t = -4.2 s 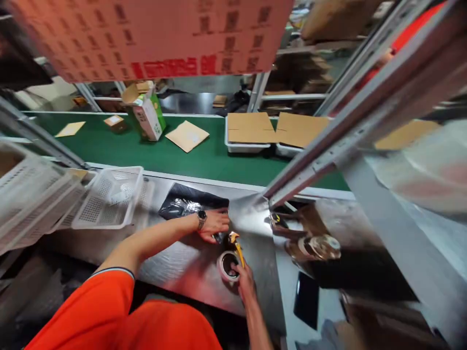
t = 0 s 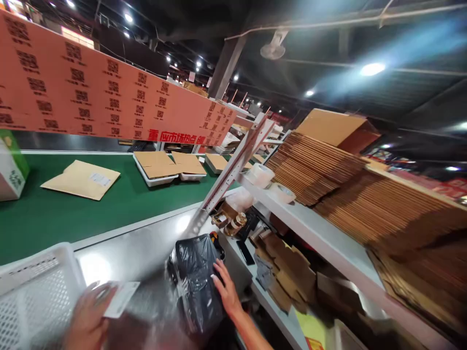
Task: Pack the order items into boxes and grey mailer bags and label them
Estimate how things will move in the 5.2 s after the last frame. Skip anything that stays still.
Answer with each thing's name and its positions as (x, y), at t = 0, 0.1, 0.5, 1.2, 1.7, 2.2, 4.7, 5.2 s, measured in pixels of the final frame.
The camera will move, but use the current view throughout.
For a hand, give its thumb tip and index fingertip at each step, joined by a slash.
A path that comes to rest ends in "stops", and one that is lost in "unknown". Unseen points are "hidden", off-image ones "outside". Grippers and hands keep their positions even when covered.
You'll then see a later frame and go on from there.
dark grey mailer parcel: (198, 280) (197, 286) (200, 276) (208, 282) (208, 282) (208, 282) (202, 276) (199, 277)
white shipping label: hidden (166, 308) (227, 300) (255, 319) (266, 327) (262, 332) (198, 266) (198, 266)
right hand: (213, 278)/(209, 268) (214, 277)/(204, 283) (235, 311)/(224, 312) outside/(271, 349) outside outside outside unknown

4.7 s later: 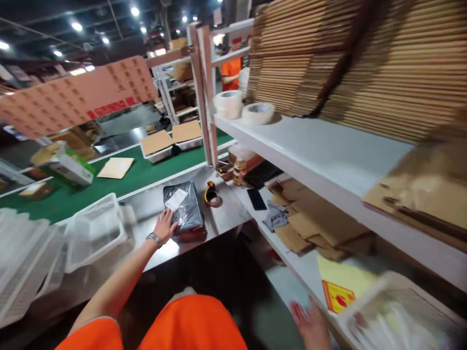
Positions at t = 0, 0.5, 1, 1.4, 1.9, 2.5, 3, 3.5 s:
yellow sticker backing sheet: (343, 284) (343, 284) (264, 260) (224, 255) (198, 267) (167, 246) (145, 233) (122, 228)
red and yellow fragile sticker: (339, 297) (306, 286) (272, 275) (240, 273) (220, 276) (191, 259) (167, 248) (197, 219)
left hand: (176, 222)/(174, 212) (159, 270)/(156, 260) (238, 276)/(237, 256) (230, 258)/(230, 240) (191, 250)/(187, 222) (168, 231)/(164, 240) (151, 224)/(151, 236) (127, 224)/(130, 232)

